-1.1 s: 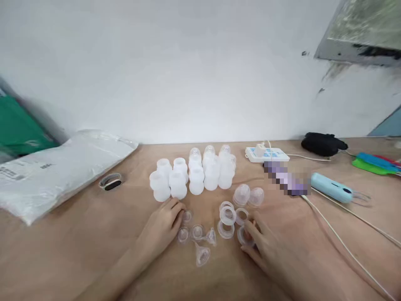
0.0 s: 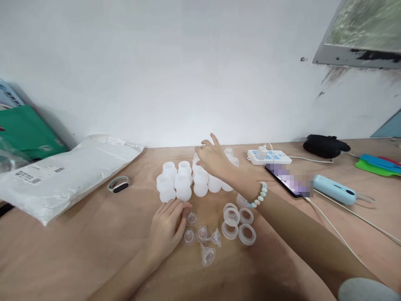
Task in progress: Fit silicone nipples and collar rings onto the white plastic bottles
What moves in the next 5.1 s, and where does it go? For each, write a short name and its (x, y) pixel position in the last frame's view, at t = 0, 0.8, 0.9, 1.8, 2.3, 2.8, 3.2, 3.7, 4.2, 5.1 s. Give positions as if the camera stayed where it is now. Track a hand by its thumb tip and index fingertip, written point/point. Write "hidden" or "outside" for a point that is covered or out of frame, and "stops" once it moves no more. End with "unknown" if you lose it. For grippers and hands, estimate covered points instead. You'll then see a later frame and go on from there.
white plastic bottle: (199, 166) (199, 225) (198, 221) (186, 206) (204, 231) (200, 226) (201, 222) (204, 221) (202, 200) (207, 198)
clear dome cap: (199, 156) (237, 211) (240, 211) (261, 196) stops
translucent collar ring: hidden (225, 213) (227, 214) (207, 194) (230, 219) (228, 222) (227, 216) (233, 211) (217, 250) (216, 226)
clear silicone nipple: hidden (235, 211) (237, 212) (214, 189) (240, 216) (240, 222) (236, 216) (244, 209) (226, 245) (226, 221)
left hand: (183, 210)/(190, 211) (201, 234)/(197, 214) (200, 230)/(197, 217) (185, 210)/(183, 206) (205, 242)/(201, 220) (196, 219)/(194, 220) (203, 223)/(197, 225) (200, 213)/(203, 220) (202, 210)/(203, 197) unknown
right hand: (198, 159)/(198, 156) (231, 210)/(236, 211) (234, 213)/(241, 213) (263, 191)/(265, 180) (227, 209)/(227, 224) (227, 230)/(221, 215) (225, 223)/(220, 206) (238, 220)/(234, 200) (221, 276)/(209, 239) (215, 236)/(215, 222)

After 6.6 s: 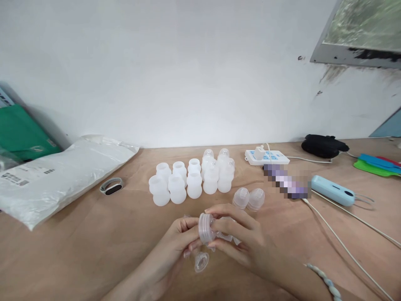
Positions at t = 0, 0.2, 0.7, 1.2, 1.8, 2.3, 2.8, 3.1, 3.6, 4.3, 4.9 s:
white plastic bottle: (211, 180) (211, 180) (211, 180) (211, 180) (211, 180) (211, 180) (211, 180) (211, 180) (211, 181) (200, 233) (162, 233)
clear dome cap: (211, 166) (211, 166) (211, 166) (211, 166) (211, 166) (211, 166) (211, 166) (211, 166) (212, 165) (232, 221) (273, 198)
translucent collar ring: (205, 228) (208, 232) (217, 234) (244, 209) (243, 220) stops
translucent collar ring: hidden hidden hidden hidden hidden hidden hidden hidden hidden (219, 222) (181, 208)
clear silicone nipple: (214, 229) (217, 233) (223, 233) (178, 211) (179, 209) (204, 217) (186, 258) (189, 260) stops
clear silicone nipple: hidden hidden hidden hidden hidden hidden hidden hidden hidden (230, 220) (186, 199)
left hand: (216, 222)/(203, 246) (222, 227)/(210, 243) (216, 223)/(211, 239) (175, 210)/(174, 220) (180, 208)/(177, 218) (200, 208)/(205, 221) (182, 248)/(175, 254) (179, 250)/(175, 264) (181, 222)/(181, 229) (193, 243)/(202, 219) (173, 245)/(174, 225)
right hand: (211, 242)/(210, 237) (210, 249)/(207, 223) (219, 254)/(212, 222) (246, 215)/(236, 203) (247, 224)/(238, 213) (239, 219)/(233, 217) (236, 216)/(233, 220) (236, 215)/(234, 218) (216, 172)/(211, 157) (219, 226)/(220, 216) (265, 200)/(268, 193)

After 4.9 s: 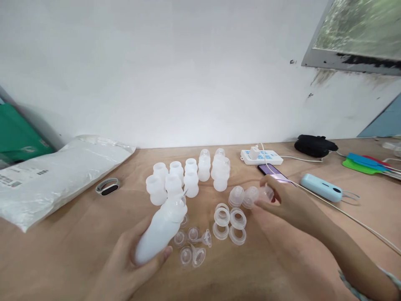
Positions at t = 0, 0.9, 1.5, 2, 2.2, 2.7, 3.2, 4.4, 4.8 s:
white plastic bottle: (159, 232) (204, 242) (198, 236) (195, 240) (186, 226) (198, 221) (205, 182) stops
clear dome cap: (266, 195) (249, 212) stops
translucent collar ring: (178, 207) (221, 227) (216, 221) (218, 224) (232, 213) (227, 232) (208, 184) (194, 244) (202, 252)
clear silicone nipple: (183, 197) (231, 223) (224, 216) (226, 218) (240, 212) (237, 228) hidden (202, 243) (198, 250)
left hand: (170, 241)/(171, 223) (193, 247)/(205, 227) (199, 249)/(202, 240) (198, 255)/(202, 241) (196, 242)/(196, 232) (196, 242)/(188, 202) (186, 225)/(180, 201) (205, 242)/(206, 250) (207, 251)/(206, 254)
right hand: (259, 197)/(262, 191) (213, 226)/(215, 225) (217, 221)/(210, 210) (220, 230)/(213, 216) (231, 222)/(222, 203) (222, 231)/(217, 217) (205, 186)/(209, 186) (202, 261)/(201, 254) (203, 270)/(198, 237)

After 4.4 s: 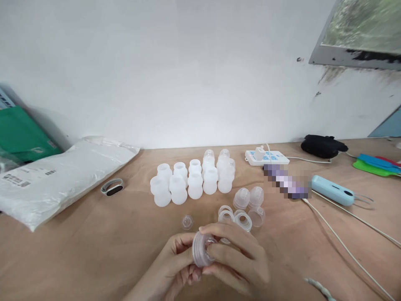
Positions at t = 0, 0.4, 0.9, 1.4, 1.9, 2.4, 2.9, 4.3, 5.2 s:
white plastic bottle: (209, 163) (209, 163) (209, 163) (209, 163) (209, 163) (209, 164) (211, 160) (187, 225) (196, 232)
clear dome cap: (209, 155) (209, 155) (209, 155) (209, 155) (209, 155) (210, 155) (247, 144) (286, 183) (260, 212)
translucent collar ring: (200, 249) (209, 258) (240, 211) (237, 215) stops
translucent collar ring: hidden hidden hidden hidden hidden hidden (234, 149) (212, 205) (222, 215)
clear silicone nipple: (209, 248) (206, 256) (194, 222) (183, 217) (172, 229) (169, 235) stops
clear silicone nipple: hidden hidden hidden hidden hidden hidden (245, 144) (221, 198) (231, 209)
left hand: (211, 247)/(212, 254) (214, 256)/(213, 259) (192, 220)/(189, 228) (182, 212)/(184, 214) (168, 224)/(171, 228) (167, 216)/(176, 211) (180, 216)/(172, 190) (190, 235)/(189, 221) (198, 240)/(197, 219)
right hand: (209, 267)/(208, 259) (210, 277)/(205, 241) (242, 214)/(231, 205) (239, 222)/(229, 215) (235, 208)/(229, 208) (213, 156)/(212, 153) (239, 149)/(242, 143) (276, 183)/(283, 185) (215, 212)/(220, 211)

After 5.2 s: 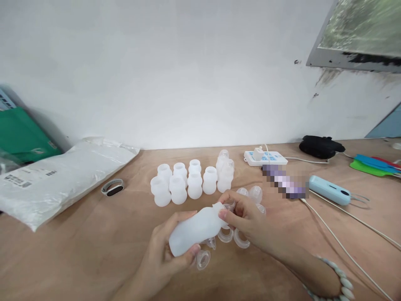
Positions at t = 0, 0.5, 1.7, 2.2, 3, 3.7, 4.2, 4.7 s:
white plastic bottle: (195, 231) (193, 224) (202, 204) (213, 191) (210, 183) stops
translucent collar ring: (221, 214) (219, 211) (230, 206) (223, 195) (206, 208) (197, 241) (197, 242) (200, 255)
clear silicone nipple: (229, 208) (228, 206) (241, 207) (230, 207) (214, 207) (204, 240) (204, 241) (208, 254)
left hand: (197, 239)/(197, 219) (197, 233)/(197, 222) (187, 222)/(180, 192) (181, 217)/(179, 195) (195, 222)/(198, 225) (206, 239)/(200, 253) (200, 237)/(195, 249) (209, 250)/(201, 255)
right hand: (214, 211)/(219, 211) (215, 221)/(213, 201) (227, 214)/(221, 198) (219, 197)/(219, 193) (207, 219)/(211, 206) (203, 254)/(200, 248) (204, 257)/(200, 254) (200, 274)/(192, 244)

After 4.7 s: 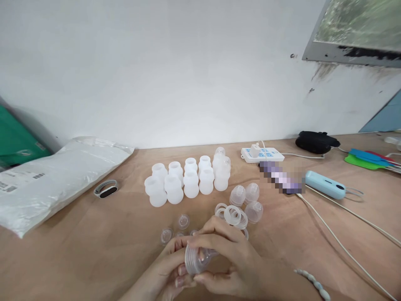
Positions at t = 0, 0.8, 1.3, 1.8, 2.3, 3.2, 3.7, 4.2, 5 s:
white plastic bottle: (222, 176) (222, 176) (222, 176) (222, 176) (222, 176) (206, 219) (207, 268) (183, 245) (200, 223)
clear dome cap: (224, 162) (224, 162) (224, 162) (224, 162) (224, 162) (242, 199) (243, 221) (256, 209) (260, 209)
translucent collar ring: (194, 258) (246, 184) (236, 256) (229, 252) stops
clear silicone nipple: (203, 257) (182, 224) (184, 223) (179, 212) (199, 223) (197, 224) (195, 225) hidden hidden
left hand: (205, 251)/(197, 257) (184, 222)/(177, 232) (184, 223)/(177, 233) (177, 209)/(181, 216) (191, 217)/(200, 222) (212, 253)/(202, 204) (232, 268)/(231, 257) (192, 258)/(191, 226) (212, 236)/(212, 221)
right hand: (195, 276)/(186, 246) (248, 191)/(241, 175) (240, 259)/(236, 261) (228, 261)/(232, 254) (241, 224)/(242, 232) (232, 201)/(234, 186) (243, 203)/(243, 206) (260, 201)/(257, 192) (215, 225)/(209, 211)

